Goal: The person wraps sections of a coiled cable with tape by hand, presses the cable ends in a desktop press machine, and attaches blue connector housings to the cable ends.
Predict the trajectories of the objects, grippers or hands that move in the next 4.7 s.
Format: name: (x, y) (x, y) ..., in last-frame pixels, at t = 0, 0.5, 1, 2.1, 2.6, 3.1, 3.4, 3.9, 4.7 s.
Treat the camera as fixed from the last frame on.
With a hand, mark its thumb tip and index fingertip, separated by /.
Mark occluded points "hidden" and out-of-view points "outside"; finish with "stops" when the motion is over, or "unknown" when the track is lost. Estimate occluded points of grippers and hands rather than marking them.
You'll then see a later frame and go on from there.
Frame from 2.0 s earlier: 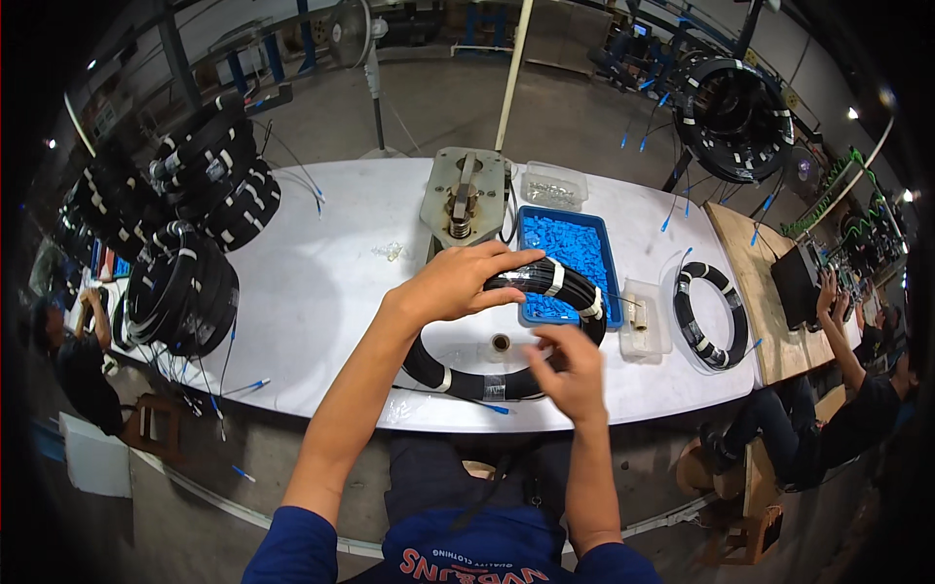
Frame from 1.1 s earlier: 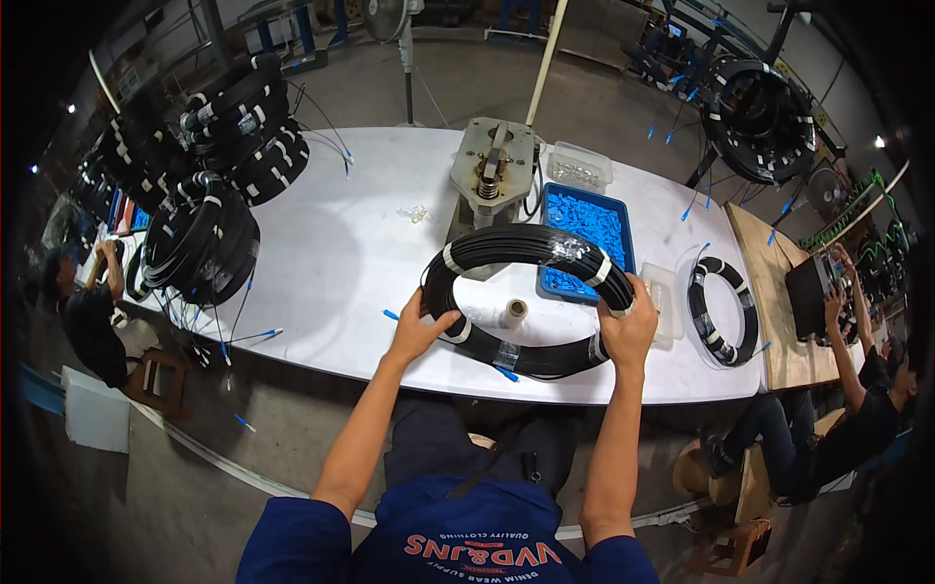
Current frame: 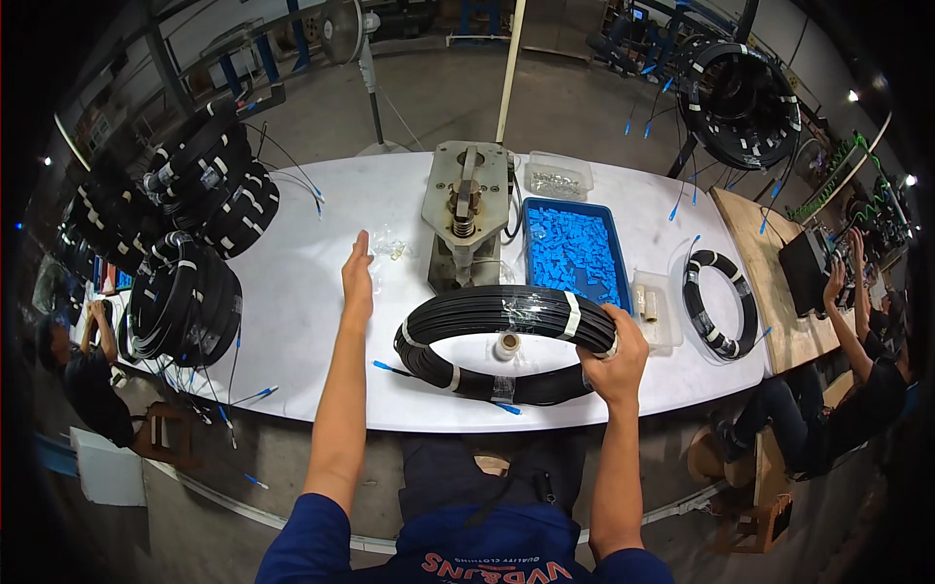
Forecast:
black cable coil with tape bands: (504, 345) (504, 341) (518, 339) (471, 339) (492, 349) (484, 345) (475, 345) (485, 341) (464, 332)
left hand: (366, 261)/(359, 238) (396, 325)/(440, 306) (440, 336)/(437, 324) (426, 324)/(428, 282) (443, 331)/(445, 297) (417, 323)/(423, 292) (408, 324)/(414, 295) (422, 321)/(427, 291) (390, 311)/(391, 288)
right hand: (580, 338)/(600, 309) (581, 332)/(601, 303) (593, 334)/(614, 307) (543, 343)/(555, 310) (564, 359)/(582, 322) (558, 373)/(613, 358) (537, 343)/(570, 299) (549, 345)/(572, 285) (582, 373)/(551, 341)

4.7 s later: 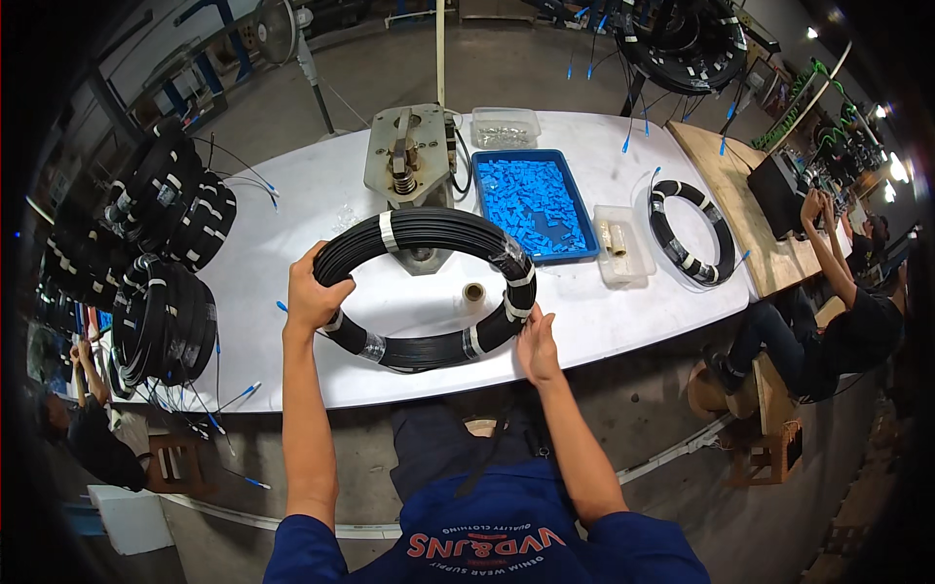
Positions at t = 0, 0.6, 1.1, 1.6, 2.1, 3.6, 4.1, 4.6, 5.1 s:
black cable coil with tape bands: (425, 289) (472, 298) (462, 290) (469, 288) (466, 285) (466, 287) (474, 286) (471, 285) (465, 284)
small roll of clear wrapping tape: (473, 296) (473, 296) (473, 296) (474, 297) (491, 301) (487, 317) (482, 297) (468, 303) (463, 312)
left hand: (348, 280)/(345, 257) (421, 278)/(425, 240) (432, 266)/(433, 228) (456, 242)/(461, 210) (436, 239)/(462, 208) (456, 236)/(451, 215) (461, 227)/(454, 216) (488, 249)/(444, 218) (479, 247)/(434, 220)
right hand: (554, 313)/(518, 287) (544, 339)/(528, 322) (585, 340)/(591, 329) (474, 315)/(471, 276) (503, 316)/(490, 280) (484, 299)/(497, 289) (463, 293)/(467, 262) (449, 305)/(452, 272) (442, 331)/(470, 276)

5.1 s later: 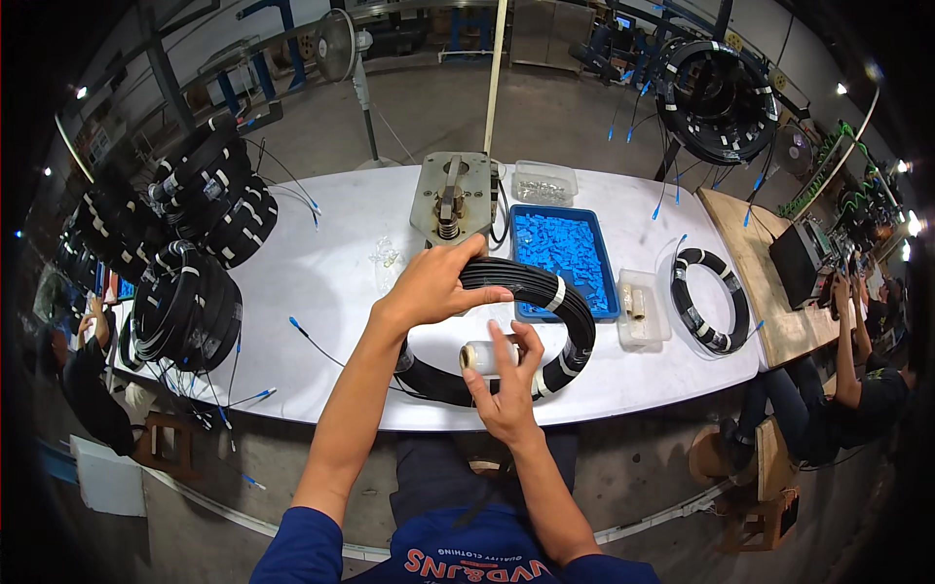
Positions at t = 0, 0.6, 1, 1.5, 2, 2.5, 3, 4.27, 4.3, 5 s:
small roll of clear wrapping tape: (488, 358) (501, 297) (508, 264) (490, 263) (490, 260) (488, 265) (513, 220) (515, 352) stops
left hand: (511, 300)/(472, 269) (502, 329)/(470, 296) (505, 342)/(482, 285) (496, 338)/(476, 236) (497, 334)/(486, 244) (501, 335)/(488, 243) (504, 316)/(475, 232) (495, 290)/(481, 267) (494, 290)/(482, 266) (486, 302)/(483, 269)
right hand: (465, 373)/(498, 326) (484, 300)/(490, 276) (495, 281)/(518, 235) (490, 282)/(508, 244) (497, 297)/(501, 249) (505, 265)/(506, 248) (497, 239)/(513, 213) (507, 338)/(496, 333) stops

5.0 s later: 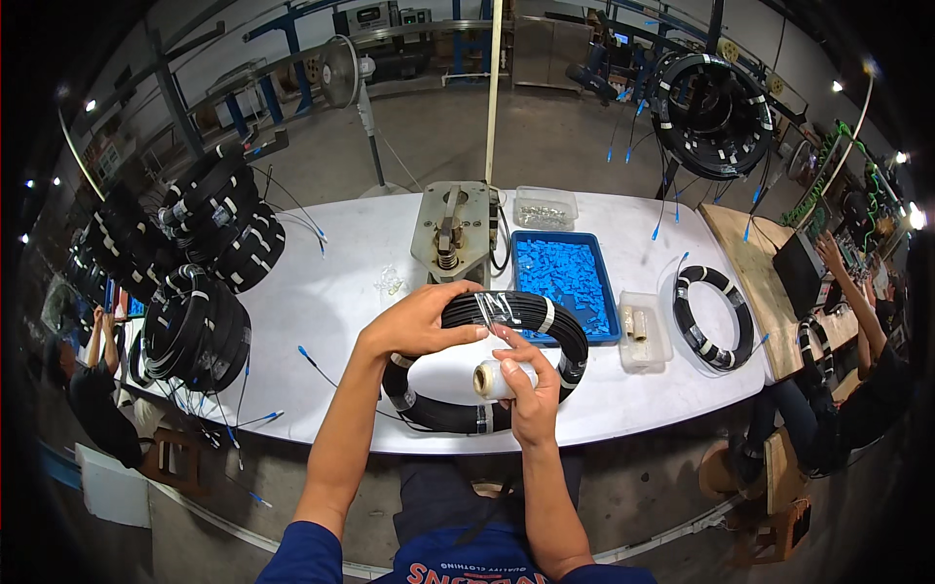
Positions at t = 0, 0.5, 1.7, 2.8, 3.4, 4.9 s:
small roll of clear wrapping tape: (504, 380) (489, 392) (496, 365) (502, 297) (497, 284) (509, 320)
left hand: (483, 330)/(481, 298) (479, 324)/(480, 296) (487, 351)/(490, 311) (493, 300)/(487, 295) (490, 288)/(482, 277) (489, 322)/(502, 289)
right hand: (504, 365)/(493, 357) (483, 376)/(468, 365) (487, 372)/(480, 363) (496, 330)/(514, 290) (520, 300)/(531, 270) (493, 322)/(511, 311)

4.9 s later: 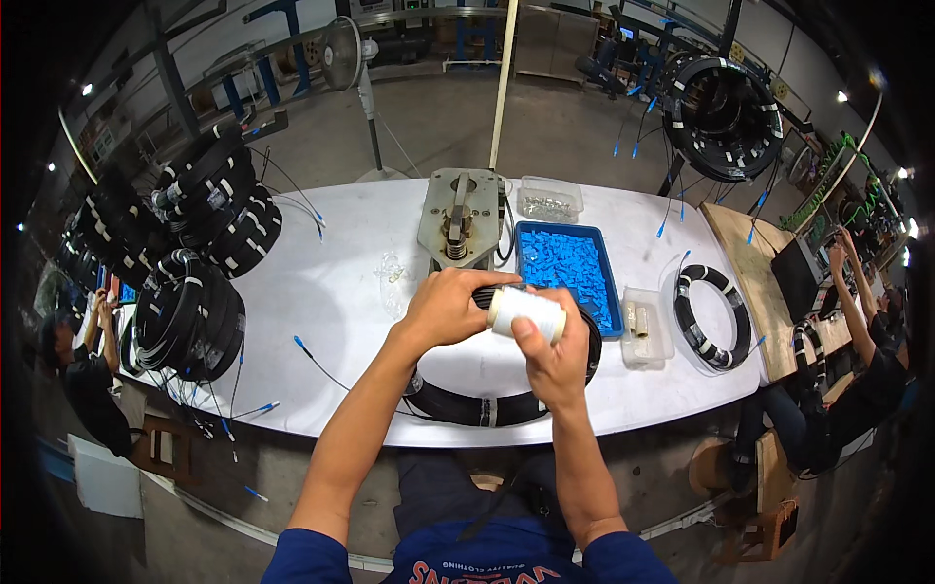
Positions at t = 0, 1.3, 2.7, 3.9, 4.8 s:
black cable coil with tape bands: (498, 355) (490, 350) (510, 376) (503, 370) (485, 370)
small roll of clear wrapping tape: (526, 315) (502, 370) hidden hidden hidden
left hand: (499, 315)/(512, 281) (486, 318)/(491, 269) (513, 351)/(528, 285) (430, 374)/(422, 359) (413, 374)/(409, 362)
right hand: (511, 318)/(526, 306) (487, 379)/(506, 354) (567, 379)/(609, 357) (571, 385)/(587, 369) (530, 405)/(542, 394)

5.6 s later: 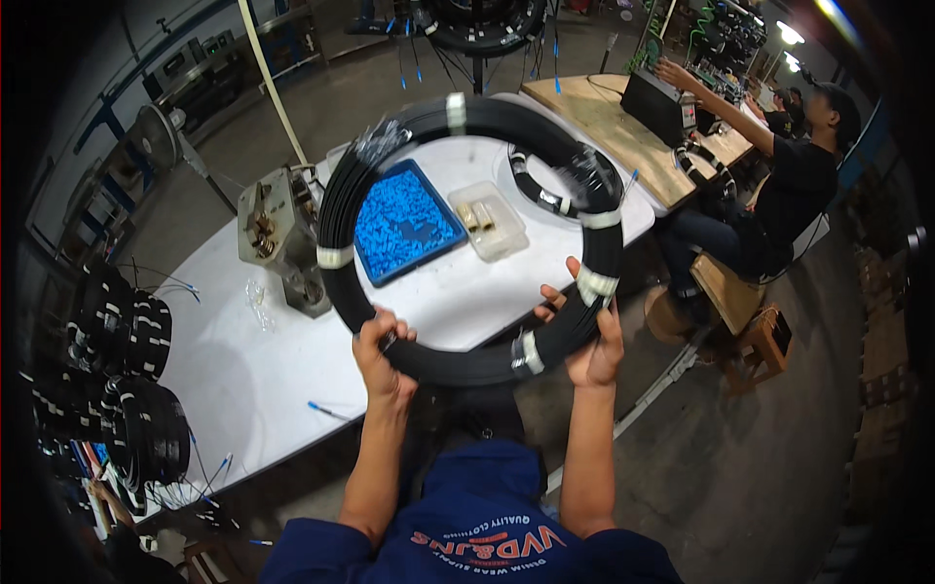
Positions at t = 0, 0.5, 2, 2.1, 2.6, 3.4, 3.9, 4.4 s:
black cable coil with tape bands: (470, 241) (545, 243) (473, 230) (456, 221) (435, 193) (458, 171) (538, 190) (587, 179)
left hand: (382, 314)/(381, 308) (439, 241)/(451, 247) (364, 254)/(369, 234) (352, 264)/(354, 240) (332, 254)/(340, 251) (354, 214)/(362, 221) (451, 211)/(447, 212) (538, 168)/(535, 175)
right hand: (600, 315)/(591, 265) (601, 330)/(607, 312) (644, 253)/(606, 184) (661, 251)/(604, 183) (544, 259)/(541, 235) (558, 238)/(559, 236) (619, 261)/(625, 255) (640, 220)/(640, 230)

